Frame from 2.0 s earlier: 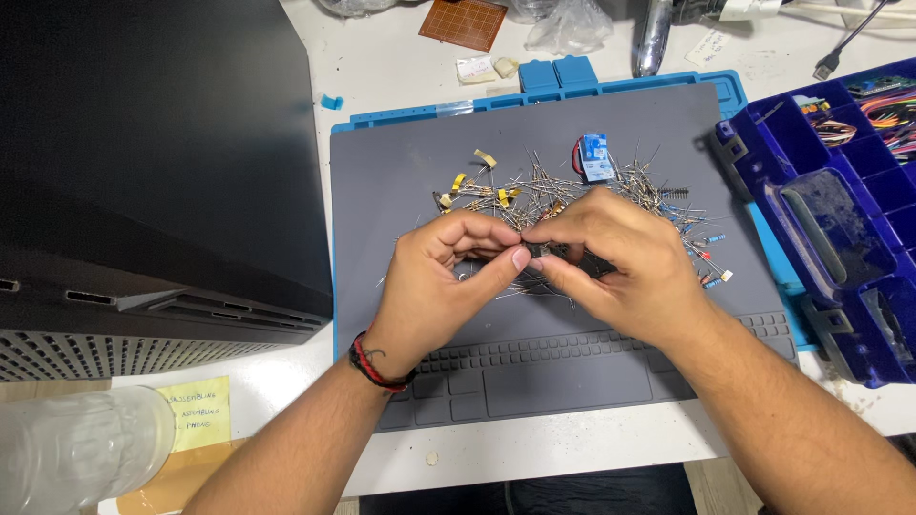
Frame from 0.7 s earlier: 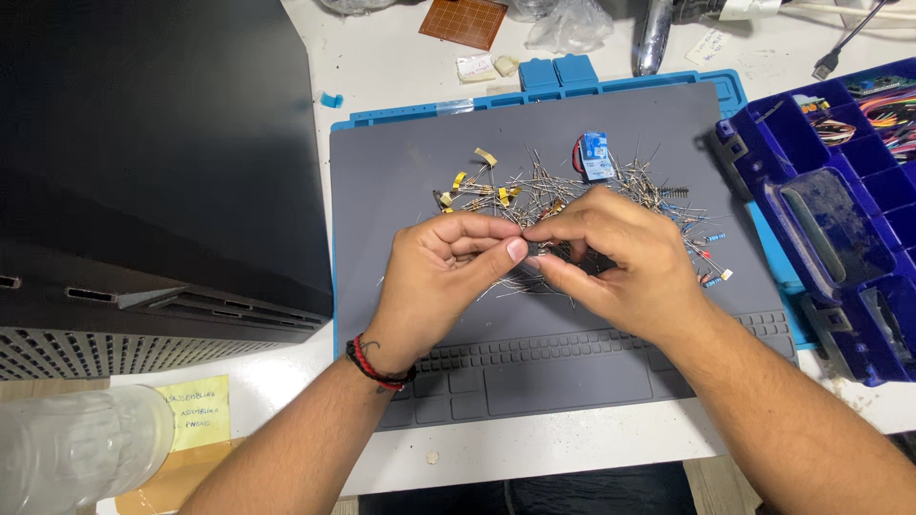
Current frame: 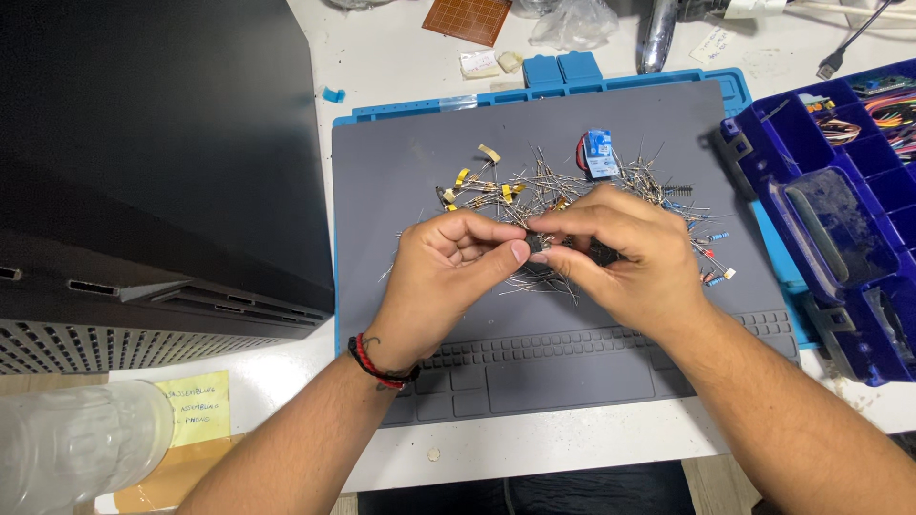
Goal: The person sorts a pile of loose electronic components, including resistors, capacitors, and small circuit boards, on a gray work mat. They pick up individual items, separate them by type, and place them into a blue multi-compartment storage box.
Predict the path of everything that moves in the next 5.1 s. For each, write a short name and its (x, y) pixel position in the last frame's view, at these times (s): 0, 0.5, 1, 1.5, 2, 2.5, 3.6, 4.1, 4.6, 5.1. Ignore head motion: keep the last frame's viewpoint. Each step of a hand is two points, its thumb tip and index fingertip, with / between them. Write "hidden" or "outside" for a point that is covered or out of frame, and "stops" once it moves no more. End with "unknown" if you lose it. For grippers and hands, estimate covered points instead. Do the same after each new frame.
left hand: (523, 245)/(522, 231) (521, 246)/(518, 234) (524, 244)/(520, 233) (521, 248)/(517, 235) (522, 249)/(519, 234) (521, 248)/(518, 233) (524, 253)/(534, 231) (524, 259)/(533, 249) (526, 262)/(539, 246) (528, 262)/(541, 242)
right hand: (536, 246)/(535, 224) (533, 247)/(530, 224) (535, 239)/(540, 241) (535, 242)/(538, 220) (531, 245)/(547, 229) (531, 245)/(537, 225) (539, 243)/(546, 225) (538, 251)/(546, 234) (542, 249)/(552, 240) (542, 251)/(552, 242)

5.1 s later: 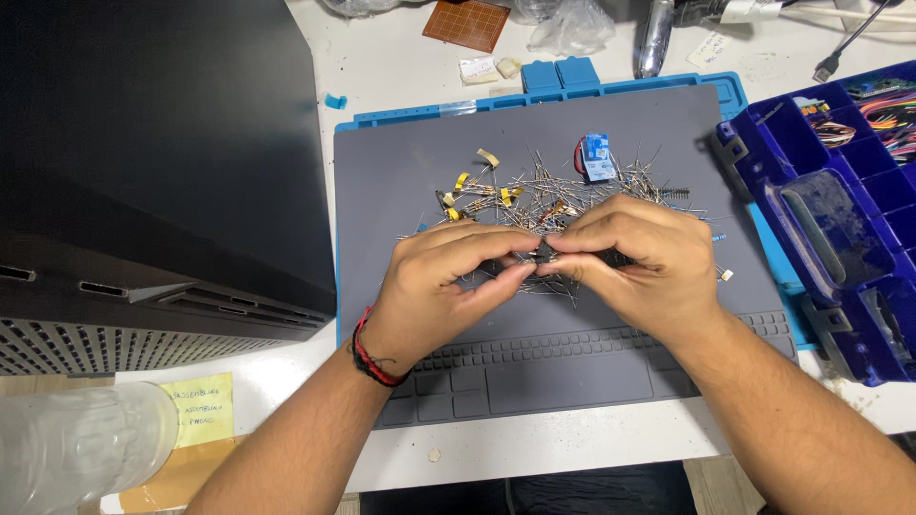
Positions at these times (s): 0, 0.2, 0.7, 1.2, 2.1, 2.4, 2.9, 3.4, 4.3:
small black multi-pin component: (544, 250) (541, 249) (543, 253) (535, 250) (907, 151) (869, 147) (862, 156) hidden hidden
left hand: (525, 264)/(537, 244) (522, 261)/(533, 250) (523, 262)/(535, 249) (521, 259)/(524, 244) (526, 261)/(532, 244) (533, 269)/(534, 257) (533, 270)/(531, 258) (536, 270)/(532, 254) (424, 229)/(463, 191)
right hand: (539, 253)/(549, 244) (537, 252)/(542, 232) (536, 251)/(545, 240) (534, 257)/(541, 240) (908, 169)/outside (875, 162)/(881, 142) (871, 167)/(884, 148) outside/(915, 130) (585, 218)/(592, 213)

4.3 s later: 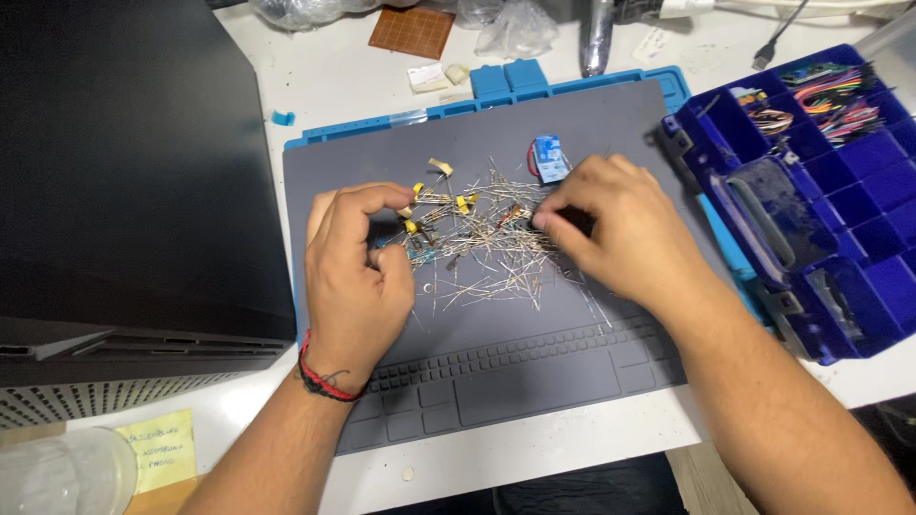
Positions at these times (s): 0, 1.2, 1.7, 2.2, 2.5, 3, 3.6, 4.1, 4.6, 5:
small black component with metal legs: (535, 222) (537, 196) (573, 168) (779, 117) (866, 170) hidden hidden hidden hidden hidden
left hand: (374, 245)/(407, 204) (412, 240)/(444, 226) (411, 242)/(448, 228) (407, 244)/(440, 233) (414, 244)/(448, 237) (414, 246)/(446, 236) (427, 250)/(461, 242) (430, 253)/(467, 248) stops
right hand: (539, 220)/(546, 214) (548, 196)/(529, 184) (594, 164)/(567, 145) (811, 139)/(816, 126) (875, 185)/(885, 160) (865, 150)/outside (592, 263)/(605, 217) (605, 251)/(610, 219) (597, 259)/(596, 213) (598, 252)/(594, 223)

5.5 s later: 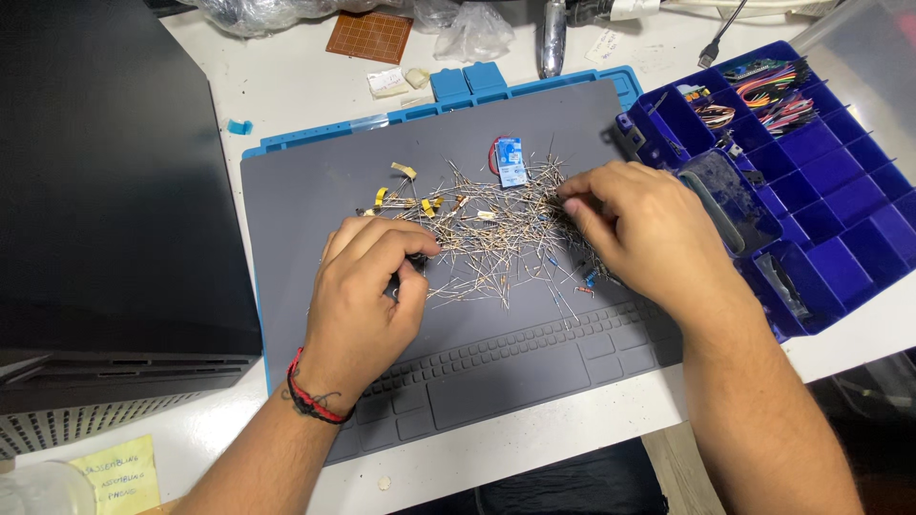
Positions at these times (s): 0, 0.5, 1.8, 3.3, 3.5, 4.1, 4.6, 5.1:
black pin header strip: (557, 202) (547, 197) (450, 251) (419, 240) (417, 248) (458, 254) (461, 257) (467, 263)
black pin header strip: (581, 184) (581, 184) (581, 184) (578, 155) (553, 177) (468, 251) (469, 255) (479, 265)
left hand: (400, 260)/(433, 256) (401, 266)/(436, 255) (444, 261)/(445, 250) (419, 255)/(422, 228) (422, 255)/(431, 242) (462, 267)/(461, 245) (451, 259)/(459, 246) (448, 257)/(460, 248)
right hand: (571, 207)/(568, 200) (570, 206)/(566, 189) (602, 180)/(592, 147) (595, 158)/(591, 146) (550, 180)/(552, 166) (476, 253)/(476, 248) (470, 263)/(472, 253) (468, 273)/(473, 248)

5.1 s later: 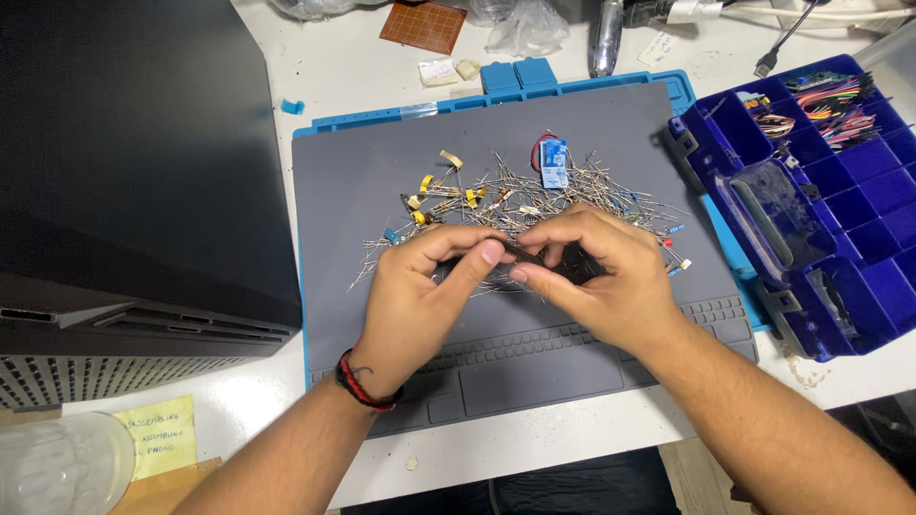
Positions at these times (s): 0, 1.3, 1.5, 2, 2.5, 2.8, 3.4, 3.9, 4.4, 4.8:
black pin header strip: (518, 253) (514, 250) (516, 253) (518, 253) (521, 269) (530, 279) (530, 284) (531, 277) (528, 255) (520, 255)
black pin header strip: (527, 257) (519, 250) (522, 253) (524, 253) (529, 267) (536, 279) (541, 281) (540, 279) (539, 254) (528, 255)
left hand: (498, 246)/(509, 238) (493, 246)/(506, 246) (496, 247)/(507, 247) (503, 250)/(515, 238) (514, 272)/(523, 259) (515, 281)/(528, 272) (520, 284)/(530, 275) (512, 283)/(515, 274) (496, 254)/(504, 240) (504, 259)/(509, 254)
right hand: (514, 264)/(523, 239) (531, 247)/(533, 248) (534, 247)/(531, 257) (534, 250)/(530, 246) (540, 257)/(540, 257) (538, 274)/(539, 272) (544, 274)/(545, 269) (560, 265)/(552, 261) (564, 252)/(554, 238) (548, 266)/(547, 249)

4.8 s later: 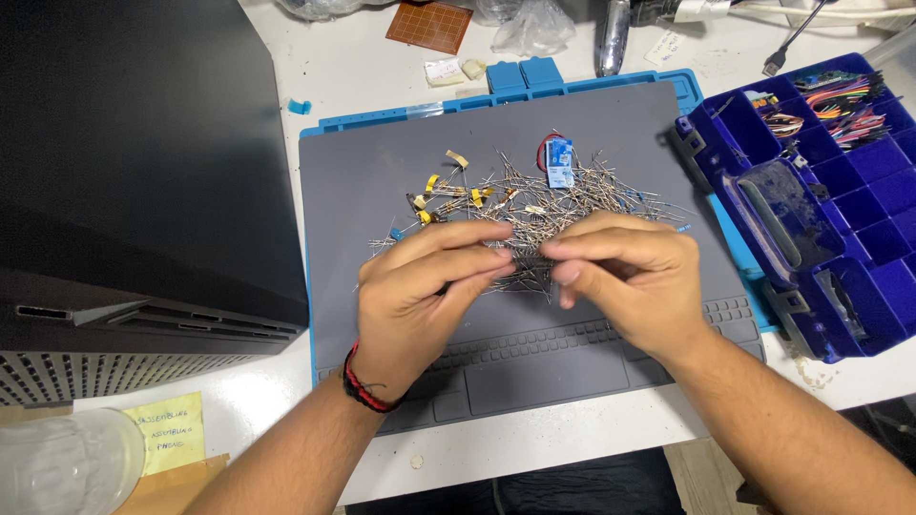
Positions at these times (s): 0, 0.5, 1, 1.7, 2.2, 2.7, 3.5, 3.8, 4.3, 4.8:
black pin header strip: (524, 256) (522, 273) (525, 268) (523, 258) (541, 262) outside hidden hidden hidden hidden
black pin header strip: (532, 256) (531, 277) (535, 270) (530, 258) (544, 263) outside hidden hidden hidden hidden
left hand: (508, 260)/(513, 255) (510, 264)/(506, 267) (518, 270)/(510, 252) (518, 271)/(524, 243) (530, 287)/(537, 254) (511, 273)/(512, 252) (511, 273)/(512, 256) (511, 273)/(512, 255) (484, 244)/(489, 231) (477, 239)/(481, 220)
right hand: (552, 267)/(551, 250) (543, 290)/(545, 275) (549, 271)/(550, 260) (547, 255)/(546, 254) (549, 268)/(555, 255) outside (899, 255)/(877, 244) outside (605, 202)/(612, 197) (550, 216)/(568, 216)

